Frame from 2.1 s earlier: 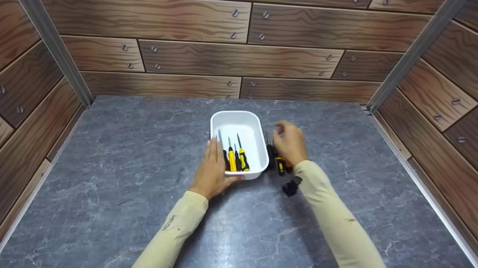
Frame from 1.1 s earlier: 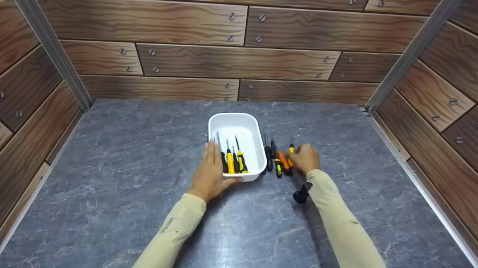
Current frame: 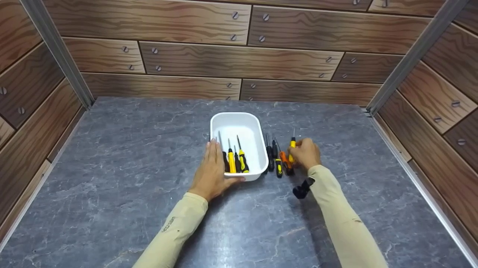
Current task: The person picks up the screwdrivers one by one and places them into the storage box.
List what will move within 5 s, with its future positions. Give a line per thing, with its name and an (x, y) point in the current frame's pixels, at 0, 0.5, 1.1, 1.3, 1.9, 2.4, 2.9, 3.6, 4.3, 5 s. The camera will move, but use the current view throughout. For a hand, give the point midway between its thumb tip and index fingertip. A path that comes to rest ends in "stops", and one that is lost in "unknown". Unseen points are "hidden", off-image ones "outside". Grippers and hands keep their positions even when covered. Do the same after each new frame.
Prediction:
yellow-handled screwdriver: (293, 146) (274, 133) (249, 140) (246, 145) (245, 150) stops
right hand: (298, 149) (279, 137) (256, 144) (253, 148) (254, 157) (255, 158) (255, 158) (284, 143) (290, 159) (291, 161)

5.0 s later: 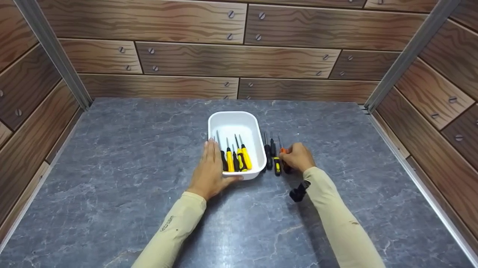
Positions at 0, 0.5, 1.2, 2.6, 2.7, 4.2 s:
orange and black screwdriver: (284, 153) (280, 137) (255, 135) (246, 147) (247, 147) (249, 154)
right hand: (289, 159) (285, 144) (262, 138) (253, 153) (253, 153) (260, 140)

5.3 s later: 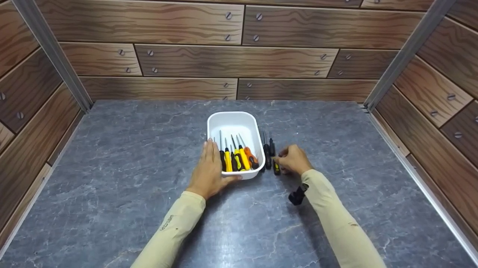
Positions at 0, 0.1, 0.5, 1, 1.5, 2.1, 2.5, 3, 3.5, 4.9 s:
black screwdriver with yellow markings: (276, 162) (276, 162) (276, 160) (279, 158) (274, 139) (240, 138) (225, 149) (221, 151) stops
right hand: (282, 161) (281, 161) (281, 163) (286, 160) (279, 143) (247, 142) (232, 150) (226, 154) (226, 155) (260, 133)

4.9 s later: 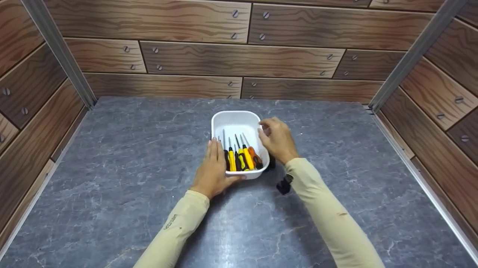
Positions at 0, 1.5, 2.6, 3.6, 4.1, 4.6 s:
short black screwdriver: hidden (275, 146) (263, 131) (230, 151) stops
right hand: (265, 133) (281, 150) (268, 137) (239, 159) stops

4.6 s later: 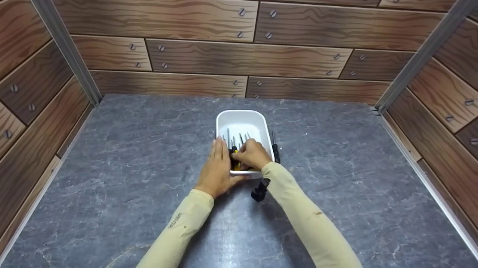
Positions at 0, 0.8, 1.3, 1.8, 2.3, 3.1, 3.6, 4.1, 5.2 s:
long black screwdriver: (276, 150) (276, 150) (276, 150) (276, 151) (276, 151) (284, 135) (260, 131) (244, 148) (240, 152)
right hand: (242, 161) (271, 132) (290, 143) (283, 152) (281, 155) (288, 140) (266, 138) (252, 152) (250, 160)

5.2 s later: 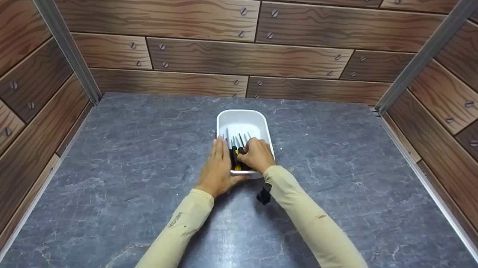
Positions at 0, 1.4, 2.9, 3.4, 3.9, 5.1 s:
slim black screwdriver: hidden hidden (274, 161) (275, 162) (280, 153) (252, 146)
right hand: (251, 160) (271, 135) (277, 161) (280, 161) (285, 156) (258, 149)

